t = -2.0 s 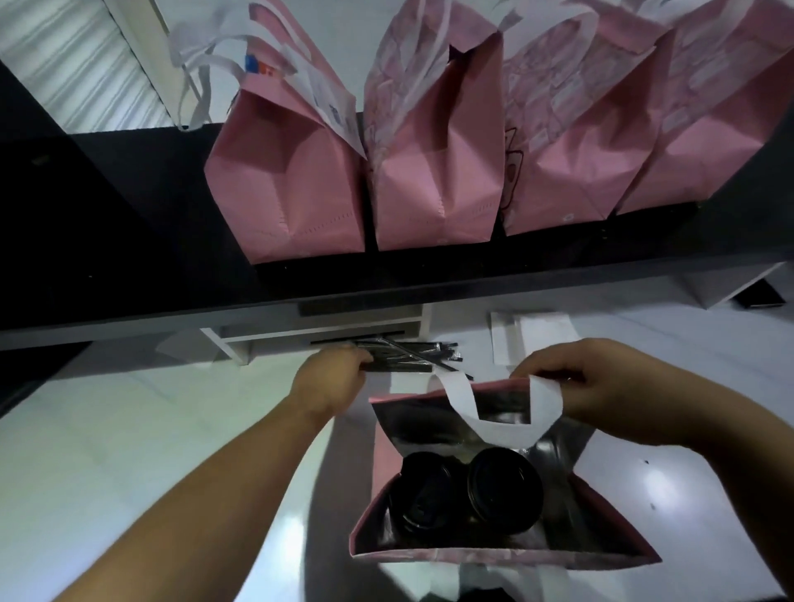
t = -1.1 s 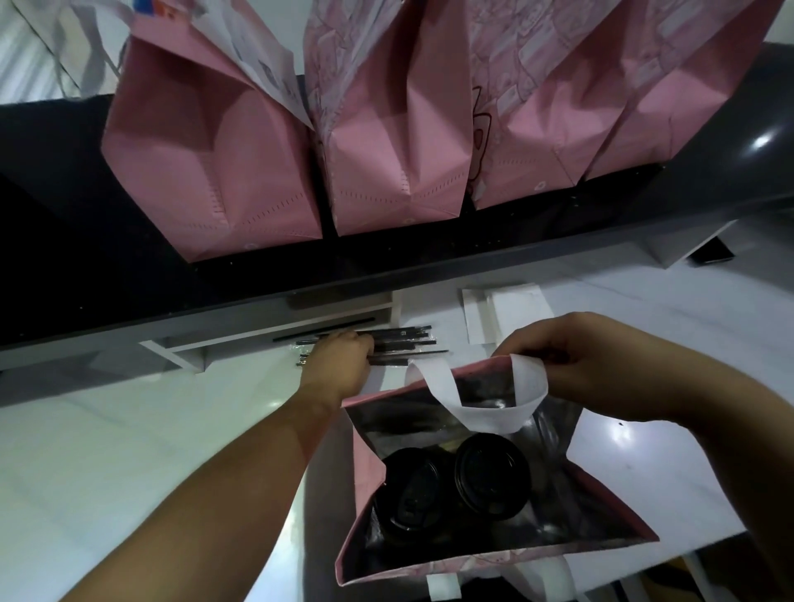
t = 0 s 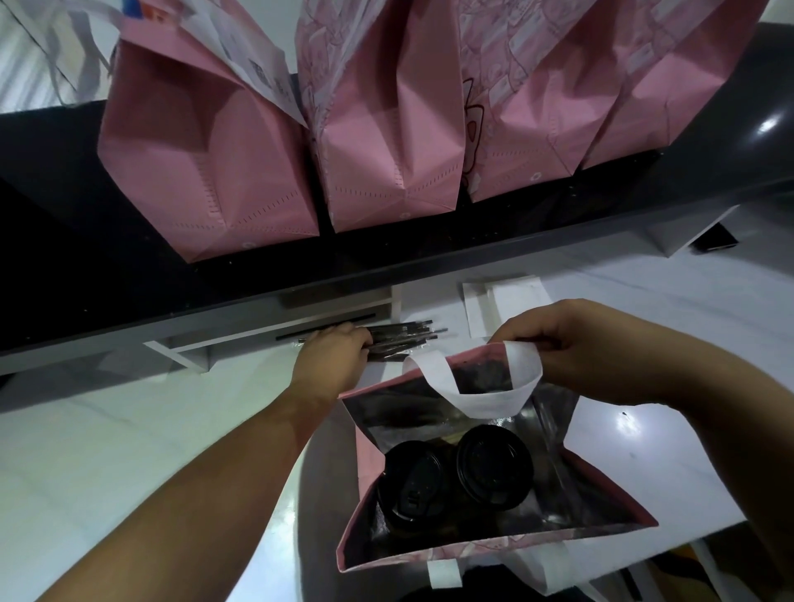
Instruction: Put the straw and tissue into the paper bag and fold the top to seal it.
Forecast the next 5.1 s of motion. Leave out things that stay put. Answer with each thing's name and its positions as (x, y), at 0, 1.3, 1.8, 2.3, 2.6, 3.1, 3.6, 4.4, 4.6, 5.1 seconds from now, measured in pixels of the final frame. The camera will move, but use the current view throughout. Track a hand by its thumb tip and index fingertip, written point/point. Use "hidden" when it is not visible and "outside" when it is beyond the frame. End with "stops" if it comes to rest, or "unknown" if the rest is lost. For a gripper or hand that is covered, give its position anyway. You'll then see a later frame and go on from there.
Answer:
pink paper bag with white handles: (478, 469) (495, 475) (517, 476) (507, 472) (500, 471) (494, 483) (501, 472) (493, 446) stops
wrapped black straw: (395, 338) (484, 463) hidden hidden hidden hidden hidden (491, 414) stops
left hand: (362, 343)/(368, 338) (399, 475)/(417, 460) (451, 402)/(482, 353) (500, 464)/(492, 448) (501, 532)/(515, 506) (419, 426)/(416, 377) (427, 367)/(432, 364) (433, 355)/(439, 352) stops
right hand: (507, 362)/(484, 366) (503, 343)/(508, 361) (519, 348)/(519, 359) (514, 347)/(507, 360) (508, 347)/(513, 359) (510, 369)/(493, 368) (554, 307)/(543, 317) (515, 311)/(520, 321) (534, 304)/(528, 317) (569, 284)/(555, 292)

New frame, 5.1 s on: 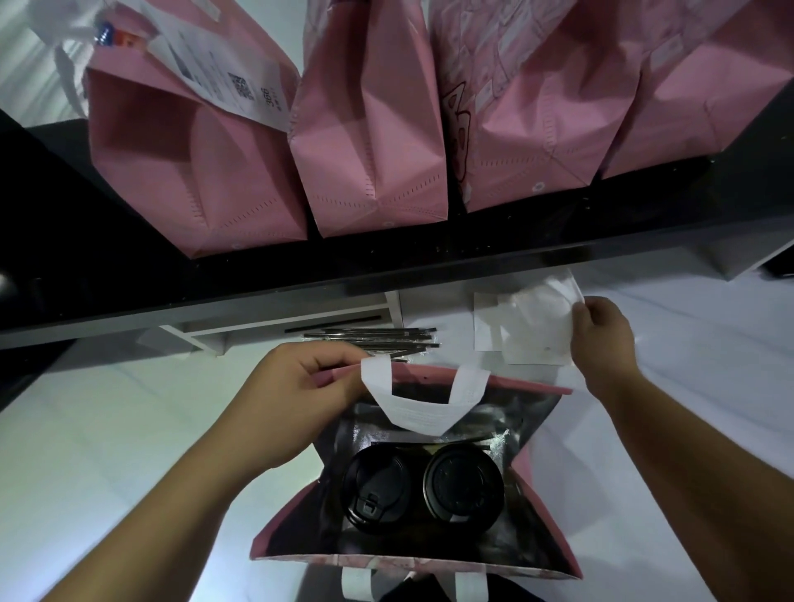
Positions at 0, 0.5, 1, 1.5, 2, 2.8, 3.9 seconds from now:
pink paper bag with white handles: (419, 478) (415, 484) (409, 501) (407, 508) (417, 537) (424, 525) (423, 515)
white tissue: (538, 321) (578, 418) (384, 425) (397, 522) (419, 522) hidden hidden
left hand: (375, 368)/(387, 368) (363, 367)/(375, 375) (366, 367)/(381, 363) (374, 380)/(381, 386) (302, 416)/(273, 383) (322, 504)/(344, 474) (332, 488)/(326, 476)
right hand: (583, 304)/(568, 311) (634, 377)/(589, 375) (444, 446)/(406, 431) (393, 493)/(382, 474) outside/(525, 507) (522, 519)/(519, 470) (524, 499)/(523, 476)

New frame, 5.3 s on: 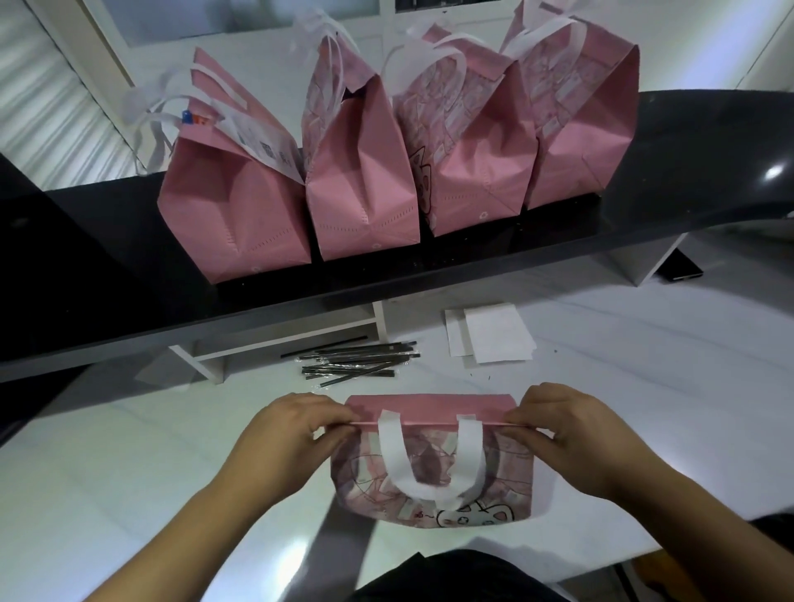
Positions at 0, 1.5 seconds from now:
pink paper bag with white handles: (432, 459) outside
left hand: (347, 435)/(360, 421) (759, 201)/(743, 165)
right hand: (511, 433)/(506, 429) outside

